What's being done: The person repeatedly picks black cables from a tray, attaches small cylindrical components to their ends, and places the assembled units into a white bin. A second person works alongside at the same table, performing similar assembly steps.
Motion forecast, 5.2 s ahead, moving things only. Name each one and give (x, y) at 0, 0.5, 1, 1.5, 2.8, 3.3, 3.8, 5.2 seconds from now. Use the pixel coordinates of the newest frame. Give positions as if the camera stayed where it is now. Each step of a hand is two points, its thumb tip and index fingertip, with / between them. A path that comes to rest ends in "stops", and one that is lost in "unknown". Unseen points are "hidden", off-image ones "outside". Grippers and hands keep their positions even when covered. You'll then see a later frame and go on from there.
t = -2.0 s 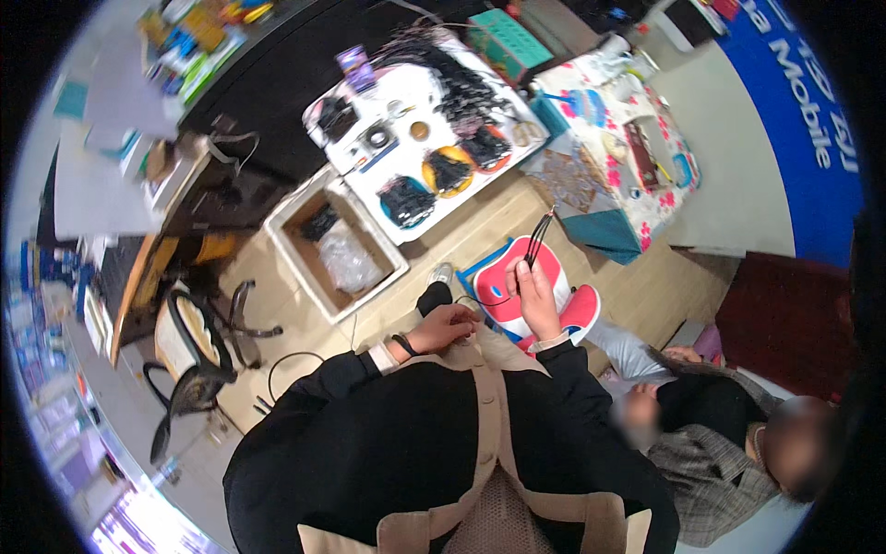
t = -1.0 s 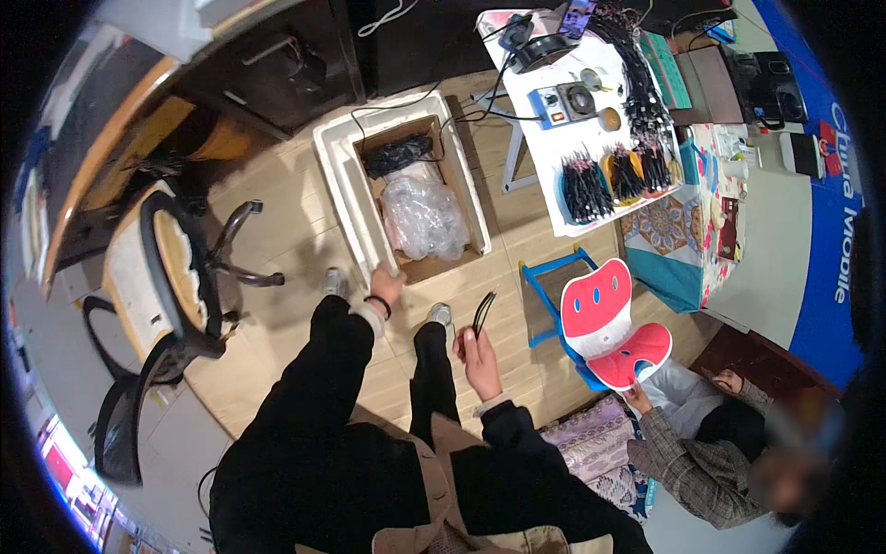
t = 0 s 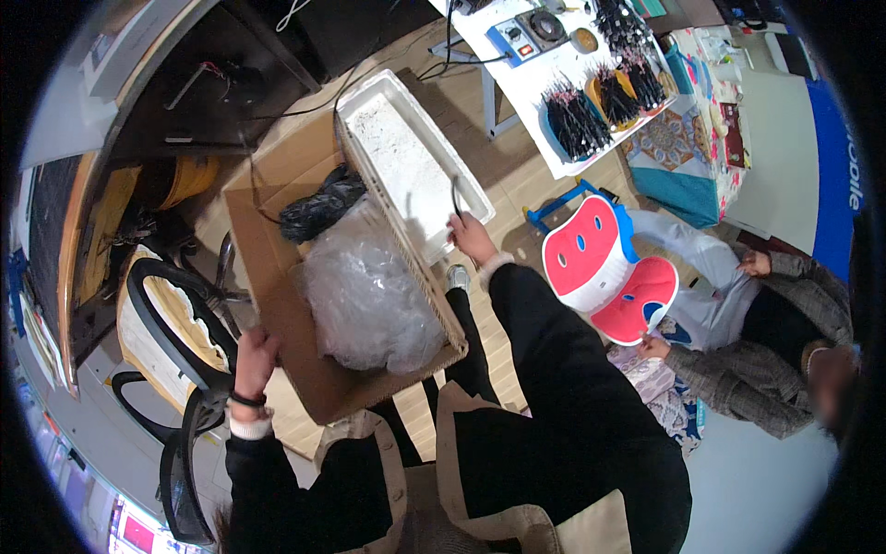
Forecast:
black multi-head charging cable: (455, 201) (388, 155) (412, 139) stops
cardboard box with plastic bags: (339, 270) (279, 274) (275, 249) (287, 218) stops
left hand: (276, 336)/(278, 344) (251, 337)/(251, 347) (265, 292)/(262, 296) (291, 269)/(284, 268) (379, 362)/(372, 342) (386, 359)/(381, 346) (431, 314)/(434, 307) (551, 134)/(551, 132)
right hand: (451, 215)/(450, 226) (394, 189)/(403, 184) (471, 295)/(469, 299) (472, 355)/(466, 357) (557, 345)/(554, 351) (567, 342)/(563, 343) (615, 220)/(613, 224) (573, 100)/(574, 102)

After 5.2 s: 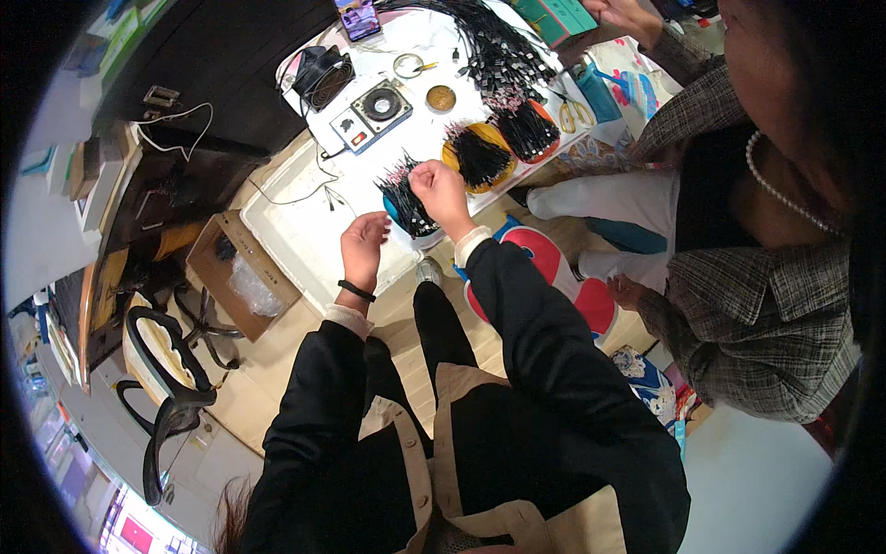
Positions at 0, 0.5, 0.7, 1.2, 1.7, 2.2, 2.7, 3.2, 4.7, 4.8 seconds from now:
bunch of short black connector cables: (411, 180) (418, 209) (423, 207) (461, 178) (458, 198) (466, 183) (415, 166) (413, 217) (512, 553) (520, 552)
long black USB cable: hidden hidden hidden hidden hidden hidden hidden (516, 61) outside outside
left hand: (381, 219)/(388, 214) (412, 186)/(418, 192) (420, 185)/(426, 190) (446, 157)/(452, 157) (450, 165)/(455, 171) (462, 151)/(472, 152) (403, 147)/(416, 152) (406, 188)/(418, 193) (521, 551)/(532, 546) (532, 549)/(543, 544)
right hand: (410, 176)/(416, 176) (474, 157)/(479, 155) (470, 151)/(476, 148) (474, 159)/(483, 160) (532, 113)/(537, 110) (541, 106)/(544, 108) (510, 59)/(511, 64) (520, 37)/(518, 46) (556, 542)/(549, 533) (567, 539)/(562, 531)

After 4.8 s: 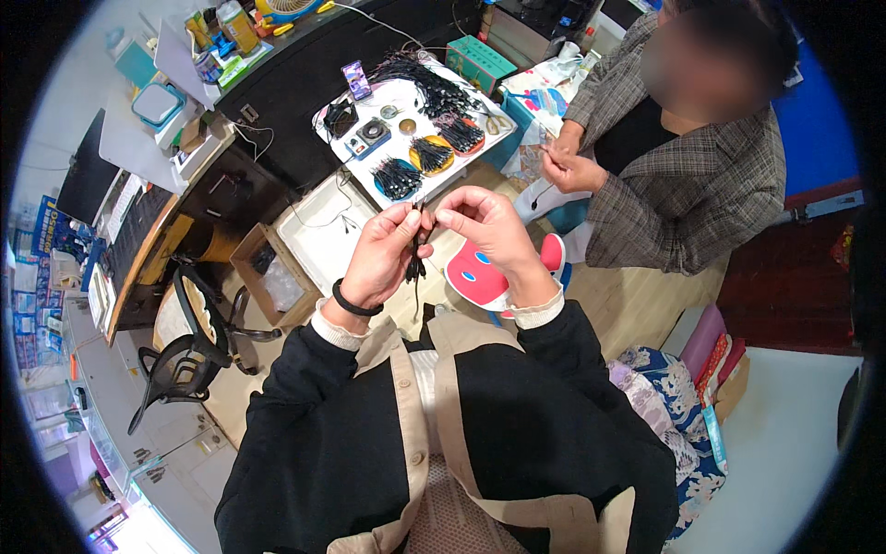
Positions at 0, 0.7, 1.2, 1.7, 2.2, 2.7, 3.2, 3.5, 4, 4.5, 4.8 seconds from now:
bunch of short black connector cables: (415, 249) (456, 241) (353, 273) (340, 299) (355, 264) (371, 279) (356, 293) (363, 266) (438, 246) (463, 248) (474, 249)
long black USB cable: (418, 288) (433, 289) (403, 263) (413, 240) (397, 248) (418, 242) (413, 242) (395, 251) (431, 283) (464, 260) (474, 258)
left hand: (412, 213)/(425, 221) (469, 217)/(473, 233) (352, 257)/(360, 262) (337, 287)/(345, 292) (355, 252)/(363, 258) (369, 270)/(378, 274) (356, 285)/(365, 289) (363, 251)/(373, 257) (445, 225)/(454, 237) (473, 225)/(482, 237) (485, 227)/(496, 240)
right hand: (442, 213)/(437, 209) (491, 229)/(492, 217) (412, 238)/(414, 237) (395, 217)/(398, 218) (411, 226)/(414, 224) (418, 234)/(419, 232) (408, 228)/(409, 228) (405, 244)/(406, 243) (462, 228)/(460, 224) (491, 228)/(490, 225) (508, 223)/(507, 219)

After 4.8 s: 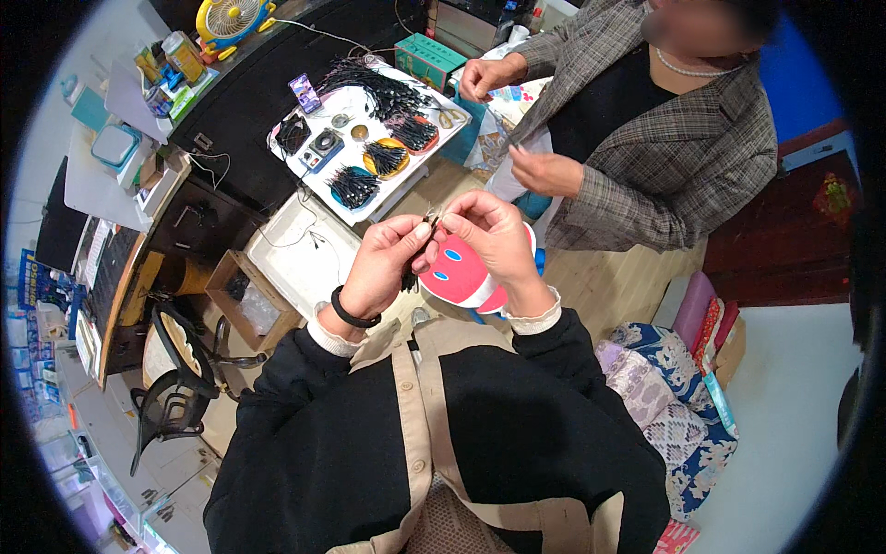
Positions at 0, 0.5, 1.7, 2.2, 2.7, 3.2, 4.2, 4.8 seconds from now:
bunch of short black connector cables: (418, 251) (422, 242) (409, 227) (405, 242) (406, 245) (411, 258) (423, 241) (435, 235)
long black USB cable: (419, 260) (427, 237) hidden hidden hidden hidden hidden hidden
left hand: (427, 226)/(441, 238) (427, 224)/(435, 230) (413, 203)/(417, 205) (412, 209)/(417, 218) (412, 217)/(415, 226) (416, 222)/(424, 233) (432, 215)/(437, 219) (440, 226)/(450, 230)
right hand: (450, 218)/(449, 213) (450, 204)/(441, 204) (442, 193)/(439, 186) (435, 213)/(436, 201) (436, 213)/(439, 203) (437, 220)/(436, 213) (449, 230)/(442, 213) (458, 215)/(458, 203)

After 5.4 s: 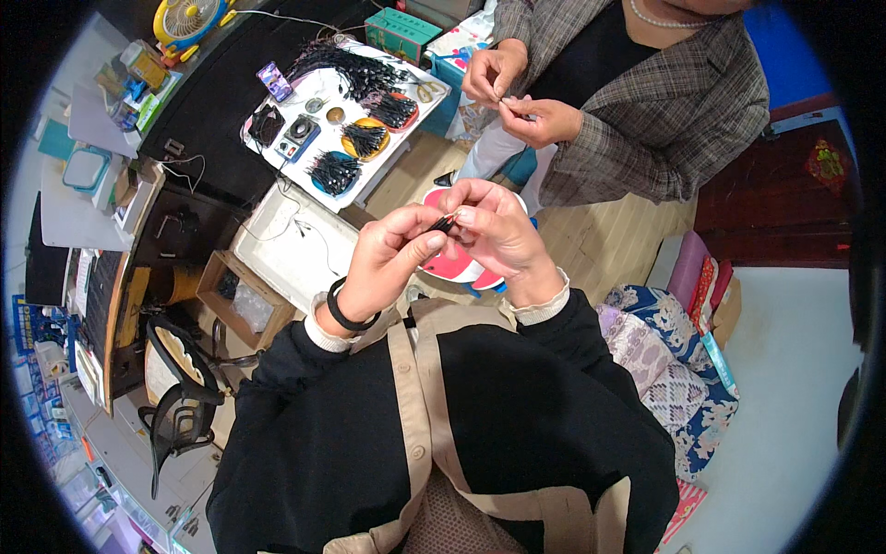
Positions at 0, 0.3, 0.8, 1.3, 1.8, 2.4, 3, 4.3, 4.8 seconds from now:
bunch of short black connector cables: (433, 230) (429, 229) (427, 221) (425, 224) (423, 220) (416, 228) (413, 226) (394, 188) (398, 187)
long black USB cable: hidden hidden (404, 278) hidden hidden hidden hidden (412, 221) (436, 215)
left hand: (437, 231)/(449, 225) (432, 230)/(443, 221) (429, 215)/(444, 214) (433, 218)/(447, 224) (432, 209)/(445, 218) (429, 206)/(443, 214) (429, 211)/(437, 215) (389, 139)/(408, 143) (388, 137)/(407, 139)
right hand: (464, 214)/(452, 209) (459, 215)/(447, 213) (449, 195)/(436, 191) (440, 193)/(428, 174) (440, 194)/(430, 165) (444, 189)/(418, 170) (437, 193)/(415, 175) (423, 201)/(405, 213) (415, 193)/(409, 205)

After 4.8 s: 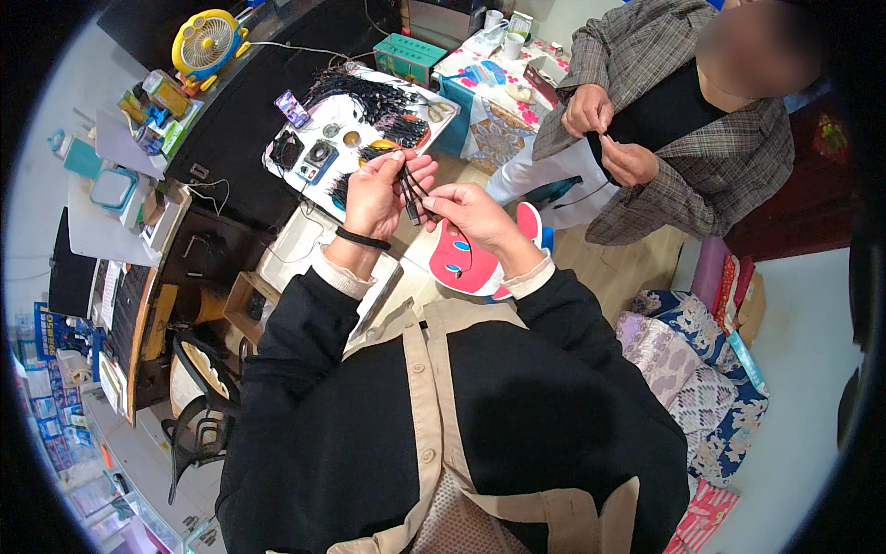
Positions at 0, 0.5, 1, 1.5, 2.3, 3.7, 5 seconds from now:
long black USB cable: (446, 222) (451, 220) (460, 219) (460, 211) (460, 209) (464, 182) (470, 181)
left hand: (397, 151)/(414, 153) (404, 156)/(421, 156) (409, 156)/(426, 157) (410, 158)/(430, 159) (399, 156)/(419, 154) (399, 160)/(416, 156) (417, 172)/(431, 175)
right hand: (425, 201)/(420, 213) (429, 207)/(428, 213) (445, 193)/(434, 207) (439, 194)/(437, 199) (442, 188)/(438, 189) (434, 189)/(436, 182) (439, 161)/(434, 159)

